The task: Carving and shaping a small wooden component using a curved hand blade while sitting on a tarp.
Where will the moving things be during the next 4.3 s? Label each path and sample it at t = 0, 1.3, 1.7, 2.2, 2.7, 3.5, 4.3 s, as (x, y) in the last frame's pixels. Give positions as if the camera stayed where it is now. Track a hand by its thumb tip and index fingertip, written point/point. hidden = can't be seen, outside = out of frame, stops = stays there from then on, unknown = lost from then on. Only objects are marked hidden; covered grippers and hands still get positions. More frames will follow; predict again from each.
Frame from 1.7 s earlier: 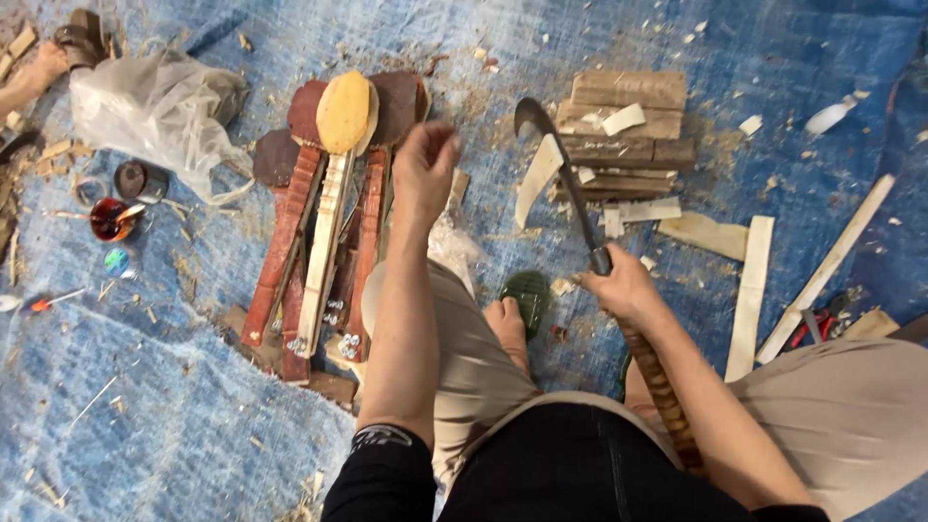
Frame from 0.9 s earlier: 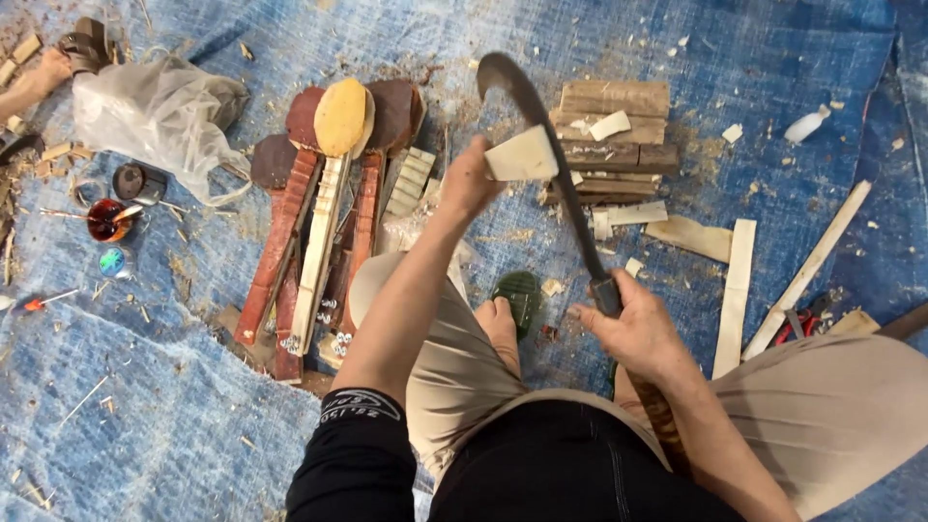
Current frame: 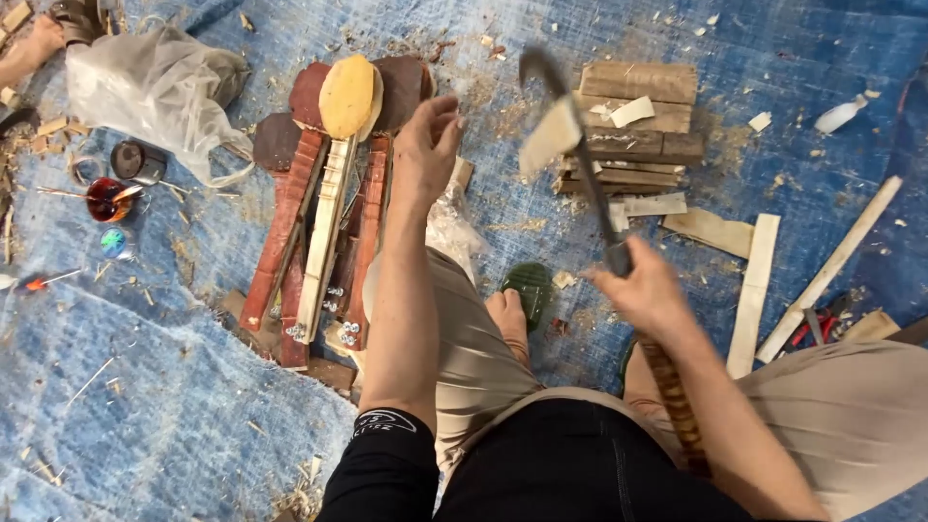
curved billhook with wooden handle: (618, 257) (599, 253) (610, 252) (598, 249) (589, 259) stops
pale flat wooden workpiece: (550, 138) (544, 169) (540, 122) (542, 160) (538, 152) stops
left hand: (466, 125)/(454, 104) (487, 143)/(485, 123) (497, 144)/(498, 125) (517, 156)/(512, 137) (553, 144)/(532, 127) (545, 149)/(531, 133) (546, 149)/(530, 132)
right hand: (596, 275)/(610, 269) (582, 274)/(593, 271) (584, 273)/(599, 267) (581, 281)/(602, 262) (583, 300)/(596, 289) stops

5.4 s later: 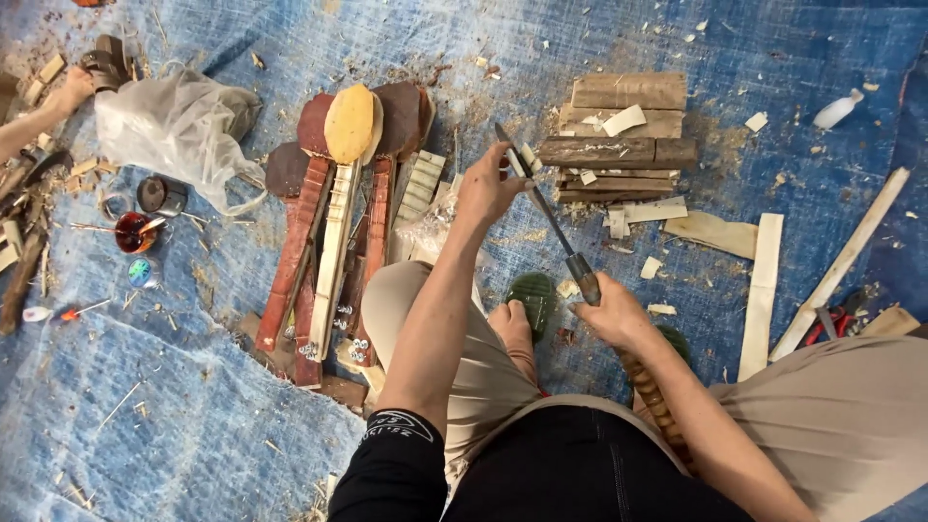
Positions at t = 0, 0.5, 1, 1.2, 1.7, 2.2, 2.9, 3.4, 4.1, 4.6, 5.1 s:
curved billhook with wooden handle: (579, 267) (600, 258) (596, 264) (588, 261) (590, 247) (575, 241) (569, 240) (588, 241) (579, 266) (620, 258) (632, 244)
pale flat wooden workpiece: (519, 167) (548, 158) (526, 144) (532, 173) (519, 122) (520, 159) (514, 157) (523, 116) (520, 169) (562, 106) (595, 87)
left hand: (528, 189)/(507, 143) (541, 187)/(533, 125) (469, 141)/(452, 108) (463, 135)/(443, 106) (480, 144)/(465, 119) (487, 150)/(472, 122) (492, 145)/(479, 119) (491, 139)/(480, 116) (538, 169)/(503, 119) (583, 139)/(558, 84) (615, 113)/(598, 48)
right hand: (578, 311)/(586, 301) (591, 296)/(597, 291) (593, 308)/(598, 301) (588, 305)/(594, 294) (585, 295)/(592, 286) (573, 284)/(577, 277) (564, 284)/(574, 280) (577, 288)/(586, 280) (574, 305)/(580, 303) (605, 309)/(614, 304) (615, 297)/(625, 286)

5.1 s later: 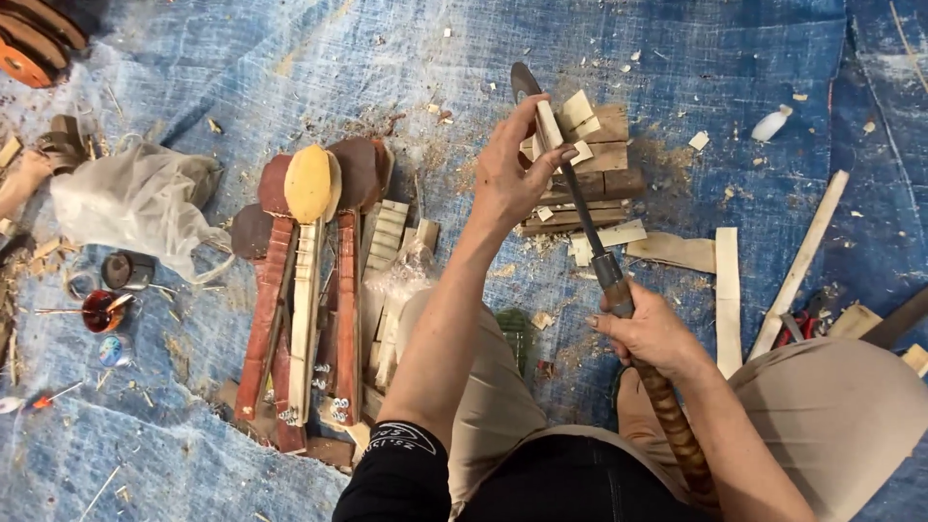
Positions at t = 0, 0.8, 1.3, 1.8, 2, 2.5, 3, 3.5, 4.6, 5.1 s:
left hand: (568, 152)/(544, 97) (558, 147)/(527, 95) (549, 157)/(520, 107) (552, 163)/(527, 114) (554, 164)/(531, 115) stops

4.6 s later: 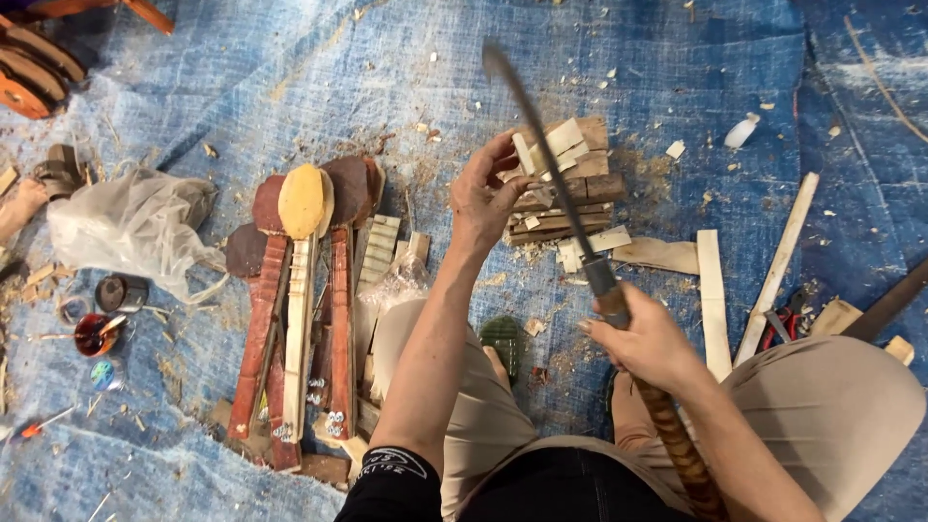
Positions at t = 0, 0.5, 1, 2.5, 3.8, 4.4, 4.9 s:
curved billhook with wooden handle: (600, 277) (590, 275) (588, 263) (599, 265) (580, 265) (610, 269) (585, 265)
pale flat wooden workpiece: (522, 155) (526, 153) (524, 141) (524, 142) (514, 140) (512, 138) (520, 138)
left hand: (544, 176)/(513, 128) (545, 177)/(516, 126) (536, 169)/(512, 114) (530, 167)/(514, 116) (532, 159)/(503, 110) (526, 164)/(501, 114) (533, 169)/(509, 117)
right hand: (589, 324)/(595, 312) (581, 321)/(590, 314) (580, 315)/(588, 302) (581, 311)/(590, 298) (573, 311)/(581, 301) (585, 318)/(595, 307) (584, 318)/(584, 307)

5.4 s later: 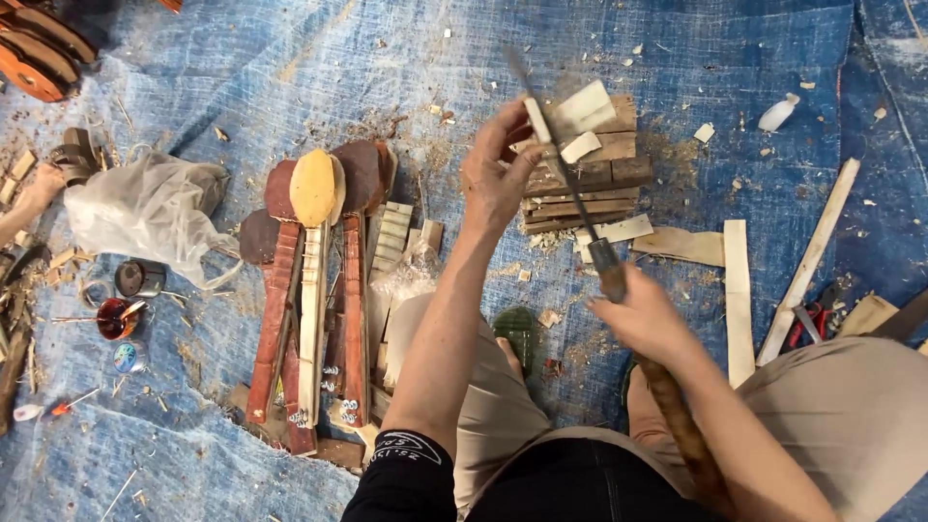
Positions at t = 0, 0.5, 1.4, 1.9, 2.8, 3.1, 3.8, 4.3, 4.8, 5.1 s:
curved billhook with wooden handle: (603, 257) (597, 254) (597, 256) (601, 256) (585, 244) stops
pale flat wooden workpiece: (538, 123) (530, 119) (528, 120) (531, 122) (514, 115) (500, 116) (504, 111) (508, 110) (513, 108) (543, 108)
left hand: (543, 147)/(521, 95) (547, 149)/(519, 95) (549, 144)/(517, 92) (544, 143)/(514, 92) (529, 147)/(497, 91) (518, 137)/(483, 88) (521, 132)/(488, 84) (526, 131)/(494, 83) (529, 129)/(500, 80) (551, 137)/(526, 83)
right hand: (595, 307)/(608, 296) (593, 307)/(593, 296) (588, 307)/(594, 298) (598, 300)/(606, 290) (650, 198)/(644, 206) (628, 189)/(647, 199) (614, 201)/(640, 192) (615, 203)/(638, 196) (621, 198)/(652, 203) (627, 205)/(609, 202)

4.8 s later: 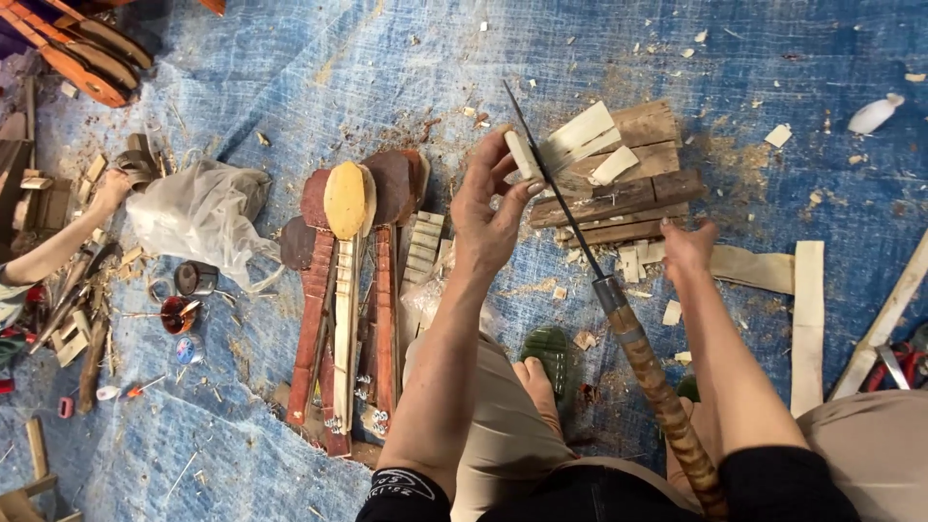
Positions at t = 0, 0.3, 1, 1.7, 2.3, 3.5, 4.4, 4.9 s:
curved billhook with wooden handle: (609, 294) (609, 294) (629, 313) (627, 313) (640, 314) (633, 309) (631, 310) (656, 318)
pale flat wooden workpiece: (521, 157) (555, 158) (556, 173) (558, 176) (553, 180) (558, 180) (556, 184) (550, 185)
left hand: (539, 181)/(504, 125) (567, 188)/(533, 133) (573, 195)/(540, 142) (575, 201)/(539, 147) (565, 200)/(533, 148) (572, 203)/(537, 150) stops
right hand: (667, 212)/(706, 216) (662, 257)/(642, 247) (608, 344)/(614, 334) (608, 347)/(622, 337) (617, 349)/(637, 341) (614, 350)/(625, 336) (610, 352)/(623, 338) (623, 356)/(638, 338)

